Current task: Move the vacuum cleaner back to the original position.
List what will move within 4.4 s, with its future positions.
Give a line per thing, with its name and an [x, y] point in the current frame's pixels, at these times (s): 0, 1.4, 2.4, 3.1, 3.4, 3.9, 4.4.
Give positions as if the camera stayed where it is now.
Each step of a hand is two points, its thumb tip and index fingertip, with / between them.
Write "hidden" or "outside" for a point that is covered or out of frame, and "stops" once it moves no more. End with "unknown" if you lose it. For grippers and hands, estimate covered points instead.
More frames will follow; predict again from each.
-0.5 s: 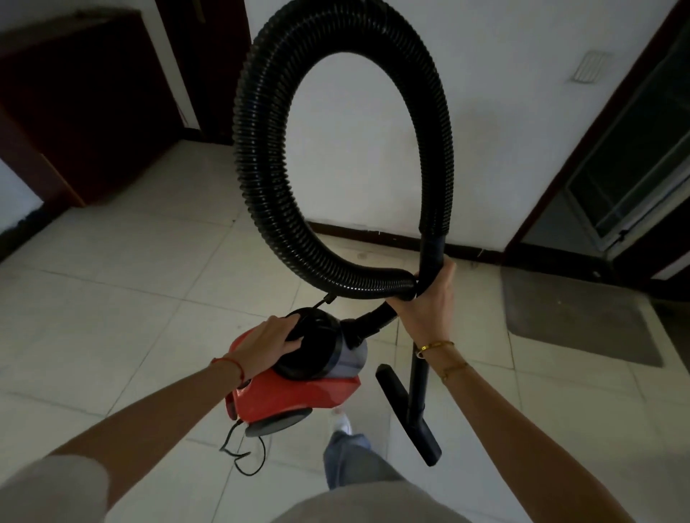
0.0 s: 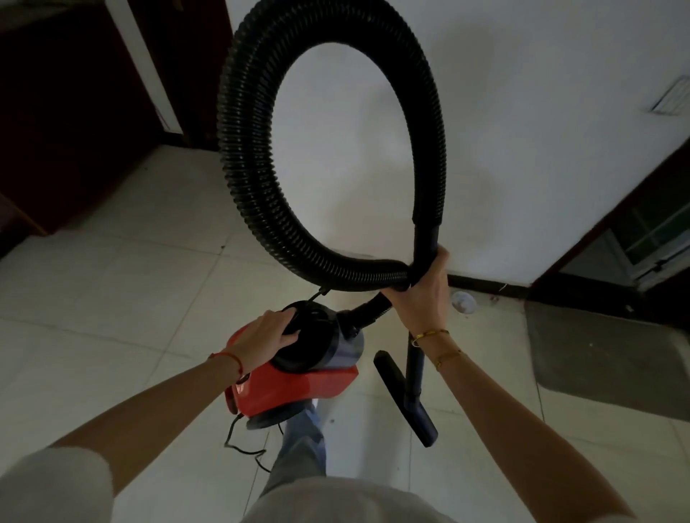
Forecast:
red and black vacuum cleaner with hose: [304, 354] [304, 212] [339, 250] [341, 259] [340, 260] [337, 258] [336, 254]
left hand: [299, 332]/[293, 325] [307, 214]/[306, 210] [336, 255]/[339, 249] [336, 265]/[330, 265] [338, 263]/[329, 266] [333, 263]/[332, 263] [337, 265]/[338, 254]
right hand: [380, 281]/[419, 251] [352, 184]/[377, 169] [366, 237]/[389, 223] [360, 245]/[383, 230] [360, 249]/[384, 228] [364, 251]/[384, 228] [378, 238]/[383, 229]

